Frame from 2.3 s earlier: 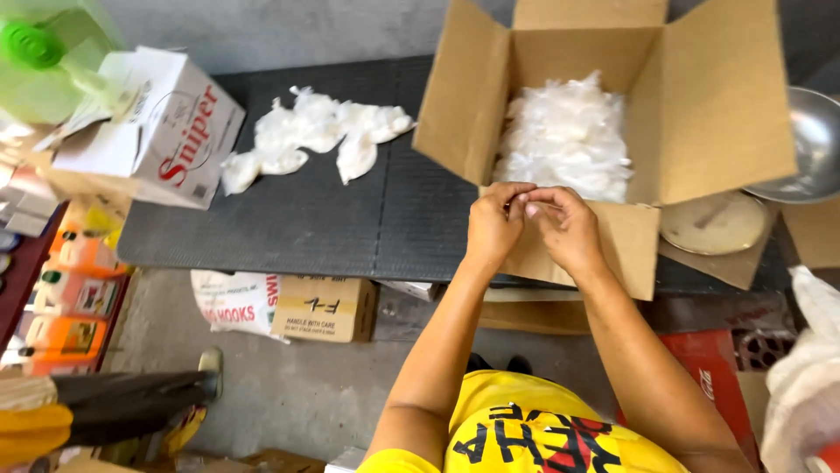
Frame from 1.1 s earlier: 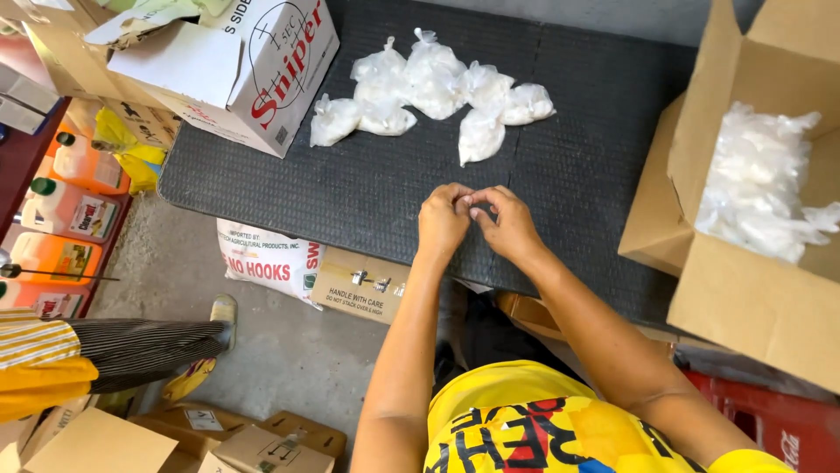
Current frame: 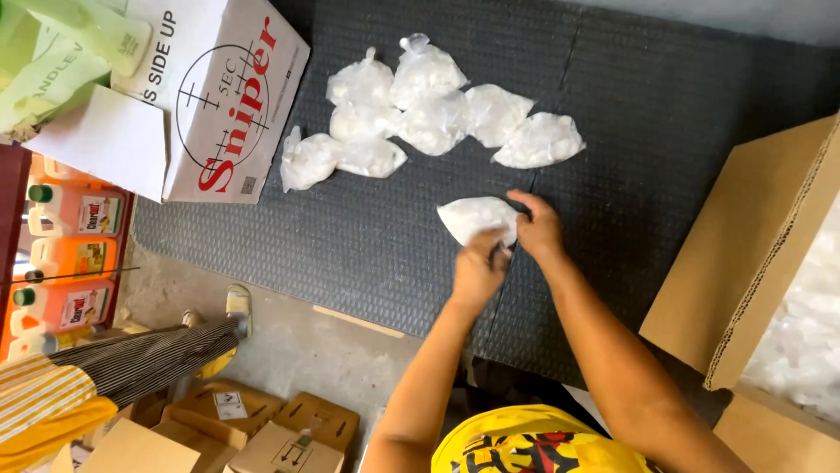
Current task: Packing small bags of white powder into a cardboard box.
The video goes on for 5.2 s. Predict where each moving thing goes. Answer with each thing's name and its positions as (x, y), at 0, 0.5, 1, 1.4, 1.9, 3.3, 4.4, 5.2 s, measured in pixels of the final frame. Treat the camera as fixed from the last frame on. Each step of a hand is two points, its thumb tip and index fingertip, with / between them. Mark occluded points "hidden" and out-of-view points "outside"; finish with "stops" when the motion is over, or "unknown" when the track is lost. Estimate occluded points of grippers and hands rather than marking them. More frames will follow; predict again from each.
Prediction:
small bag of white powder: (478, 218) (479, 230) (498, 320) outside outside outside hidden hidden
left hand: (504, 257)/(501, 228) (450, 229)/(458, 220) (455, 315)/(464, 310) outside outside outside outside (311, 289)/(304, 283)
right hand: (518, 217)/(505, 196) (507, 233)/(502, 222) (540, 322)/(535, 311) outside outside outside outside (325, 276)/(323, 265)

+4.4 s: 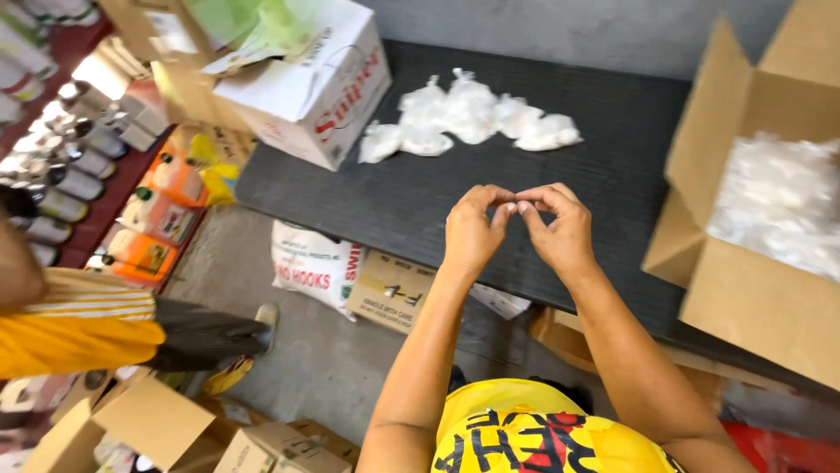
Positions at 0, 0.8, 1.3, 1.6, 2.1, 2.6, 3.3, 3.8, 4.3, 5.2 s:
small bag of white powder: (379, 142) (379, 142) (380, 130) (375, 140) (393, 165) (425, 177) (547, 232) (830, 260) (812, 194) hidden
left hand: (511, 204)/(508, 197) (397, 146)/(394, 142) (380, 157)/(360, 139) (380, 156)/(354, 135) (377, 158)/(378, 157) (409, 169)/(408, 170) (536, 207)/(533, 210) outside (824, 163)/(820, 160) (813, 158)/(821, 145)
right hand: (522, 203)/(521, 194) (406, 145)/(406, 139) (393, 131)/(391, 118) (386, 143)/(384, 117) (403, 158)/(400, 154) (438, 171)/(435, 168) (569, 217)/(566, 213) outside (838, 184)/(835, 179) (785, 174)/(792, 165)

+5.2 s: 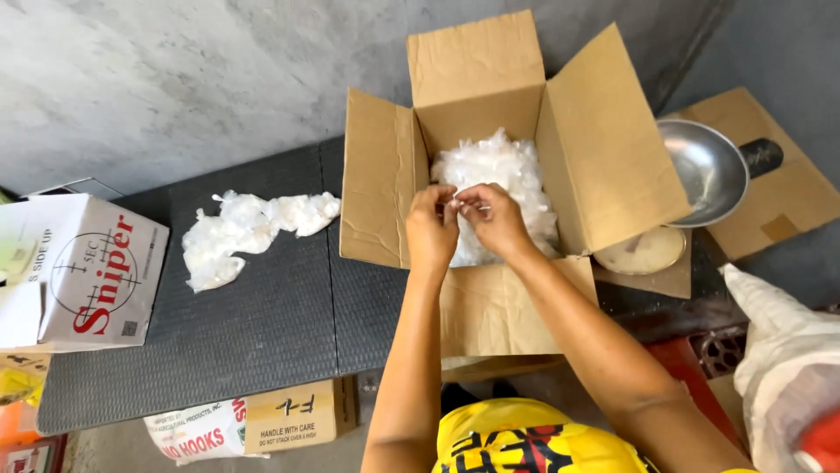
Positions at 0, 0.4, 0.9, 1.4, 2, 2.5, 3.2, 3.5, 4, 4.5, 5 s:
small bag of white powder: (215, 272) (215, 272) (215, 272) (215, 272) (215, 272) (220, 280) (209, 306) (228, 316) (385, 320) (468, 282) (461, 237)
left hand: (453, 200)/(451, 189) (383, 260)/(380, 251) (224, 352)/(218, 347) (195, 349)/(189, 344) (225, 294)/(202, 274) (227, 297)/(221, 288) (189, 305)/(187, 302) (205, 315)/(203, 312) (347, 308)/(348, 305) (442, 250)/(440, 246) (436, 226)/(439, 216)
right hand: (463, 205)/(462, 197) (405, 259)/(400, 248) (248, 347)/(238, 341) (206, 347)/(204, 336) (238, 290)/(234, 260) (239, 280)/(237, 276) (237, 295)/(234, 287) (258, 308)/(258, 300) (405, 319)/(407, 313) (490, 272)/(496, 274) (477, 239)/(482, 236)

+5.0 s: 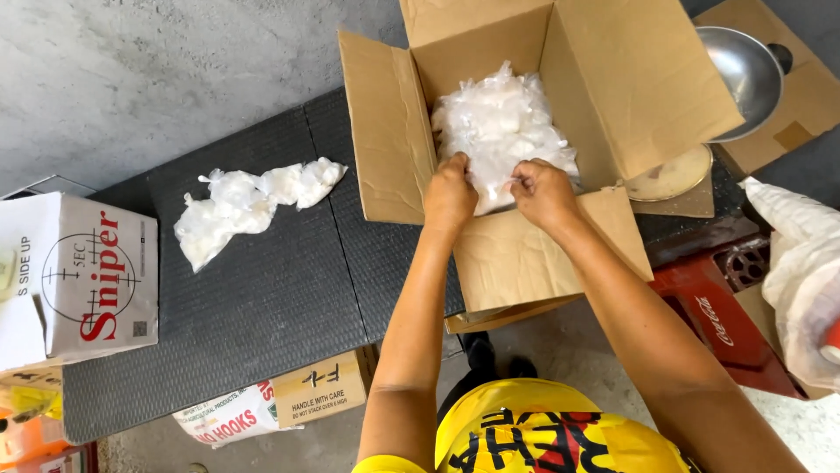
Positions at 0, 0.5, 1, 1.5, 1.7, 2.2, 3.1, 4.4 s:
small bag of white powder: (248, 213) (248, 213) (248, 213) (248, 213) (248, 213) (248, 213) (266, 222) (279, 298)
left hand: (464, 176)/(465, 164) (468, 179)/(471, 159) (510, 237)/(507, 218) (453, 299)/(445, 283) (386, 322)/(378, 306) (245, 335)/(234, 323) (279, 246)/(254, 227) (265, 302)/(257, 304)
right hand: (509, 183)/(514, 180) (492, 200)/(492, 178) (523, 253)/(516, 217) (468, 301)/(452, 274) (401, 325)/(385, 299) (262, 339)/(246, 318) (289, 240)/(289, 215) (309, 282)/(304, 278)

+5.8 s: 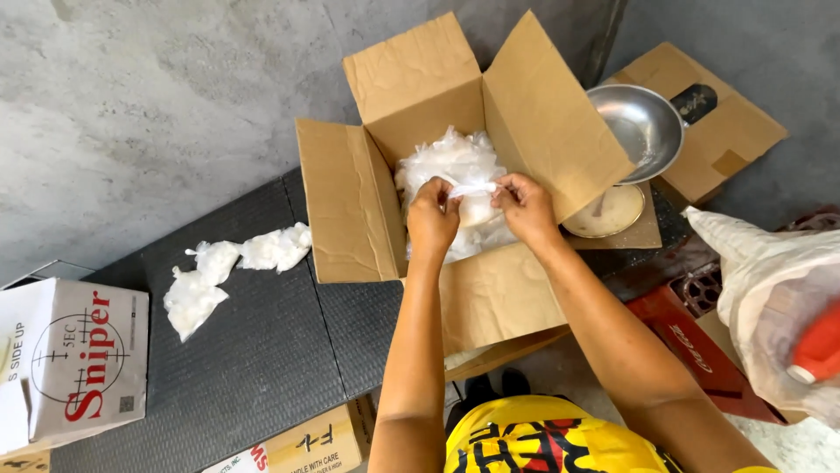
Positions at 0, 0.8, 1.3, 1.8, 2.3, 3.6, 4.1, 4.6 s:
small bag of white powder: (193, 310) (193, 310) (193, 310) (193, 310) (193, 310) (218, 329) (218, 349) (209, 369)
left hand: (456, 196)/(448, 192) (456, 189)/(454, 182) (356, 252)/(355, 244) (192, 394)/(191, 391) (163, 388)/(162, 388) (210, 339)/(203, 336) (193, 355)/(190, 356) (185, 377)/(181, 378)
right hand: (496, 191)/(492, 187) (468, 185)/(465, 176) (369, 248)/(364, 237) (198, 388)/(190, 379) (161, 386)/(156, 381) (232, 328)/(228, 324) (237, 343)/(234, 337) (222, 367)/(221, 357)

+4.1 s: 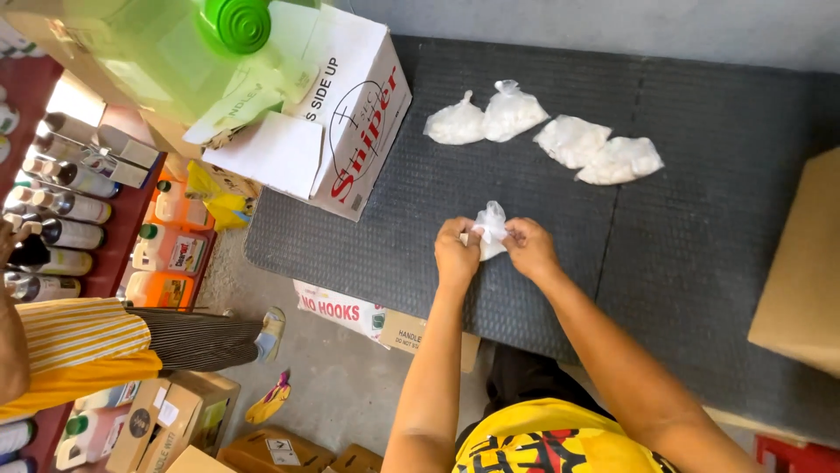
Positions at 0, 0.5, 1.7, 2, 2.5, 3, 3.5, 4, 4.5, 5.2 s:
small bag of white powder: (490, 233) (544, 292) outside outside outside outside hidden hidden hidden hidden
left hand: (477, 229)/(472, 226) (530, 291)/(526, 290) outside outside outside outside outside outside outside (623, 409)/(620, 393)
right hand: (502, 237)/(503, 228) (555, 301)/(562, 290) outside outside outside outside outside outside outside (632, 387)/(641, 367)

